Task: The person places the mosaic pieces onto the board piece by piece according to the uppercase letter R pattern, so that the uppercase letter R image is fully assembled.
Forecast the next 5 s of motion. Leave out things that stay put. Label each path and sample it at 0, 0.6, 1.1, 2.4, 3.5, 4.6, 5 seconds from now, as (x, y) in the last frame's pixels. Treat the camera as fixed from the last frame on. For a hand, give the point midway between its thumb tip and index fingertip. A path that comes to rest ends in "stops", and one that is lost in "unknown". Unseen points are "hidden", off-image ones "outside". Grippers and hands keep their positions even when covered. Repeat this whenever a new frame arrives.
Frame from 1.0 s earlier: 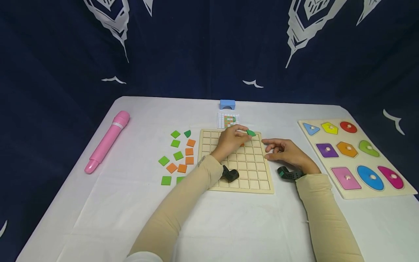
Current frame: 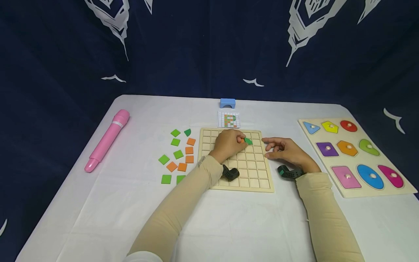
left hand: (251, 140) (250, 141) (252, 139) (207, 118) (176, 124) (177, 132) (183, 130)

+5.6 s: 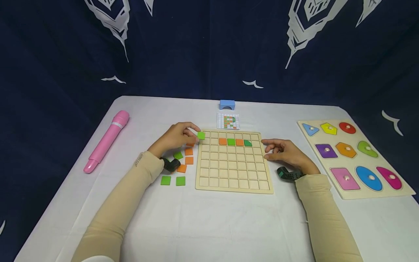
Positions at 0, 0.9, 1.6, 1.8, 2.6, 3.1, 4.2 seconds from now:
light green square tile: (201, 135) (223, 140) (223, 147) stops
left hand: (204, 136) (227, 140) (226, 147) (226, 148) (227, 149) (228, 144) (186, 153)

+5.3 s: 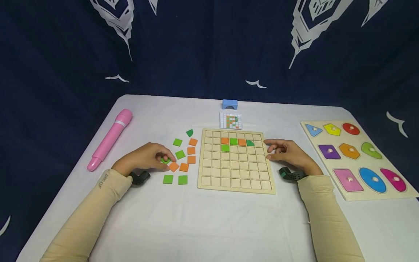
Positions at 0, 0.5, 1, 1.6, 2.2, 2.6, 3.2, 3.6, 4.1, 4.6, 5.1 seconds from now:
orange square tile: (174, 167) (180, 159) (198, 152) (220, 143) (226, 143) (225, 148) (226, 155) stops
left hand: (175, 167) (182, 160) (199, 153) (221, 144) (228, 144) (227, 149) (227, 156) (227, 156) (229, 155) (212, 135) (183, 129)

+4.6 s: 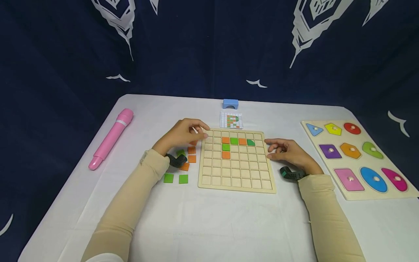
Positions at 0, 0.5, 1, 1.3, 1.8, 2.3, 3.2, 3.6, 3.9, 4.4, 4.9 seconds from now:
light green square tile: (178, 142) (178, 142) (178, 142) (178, 142) (178, 142) (179, 137) (199, 131) (212, 134) (224, 141) (235, 145) (237, 150)
left hand: (212, 134) (184, 128) (179, 137) (180, 142) (180, 142) (180, 138) (200, 132) (214, 136) (225, 142) (237, 146) (238, 151)

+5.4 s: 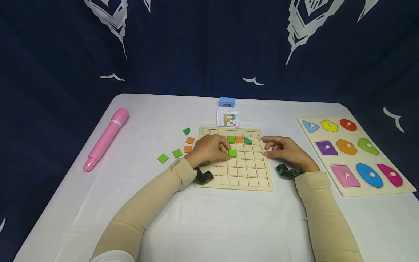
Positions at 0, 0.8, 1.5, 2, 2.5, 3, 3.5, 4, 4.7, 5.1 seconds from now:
orange square tile: (181, 166) (181, 166) (181, 166) (181, 166) (181, 166) (181, 166) (182, 165) (186, 153) (218, 147) (234, 146)
left hand: (235, 154) (234, 154) (222, 150) (191, 152) (186, 157) (183, 167) (184, 165) (188, 155) (220, 148) (236, 147)

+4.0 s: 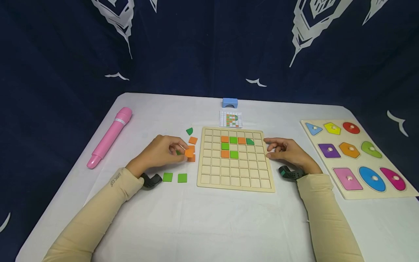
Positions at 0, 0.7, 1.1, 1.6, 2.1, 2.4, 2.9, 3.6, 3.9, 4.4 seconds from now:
orange square tile: (189, 153) (221, 147) (236, 147) (247, 143) (243, 148) (243, 153) stops
left hand: (191, 154) (223, 148) (239, 148) (249, 144) (247, 148) (245, 154) (246, 156) (249, 155) (248, 149) (222, 126)

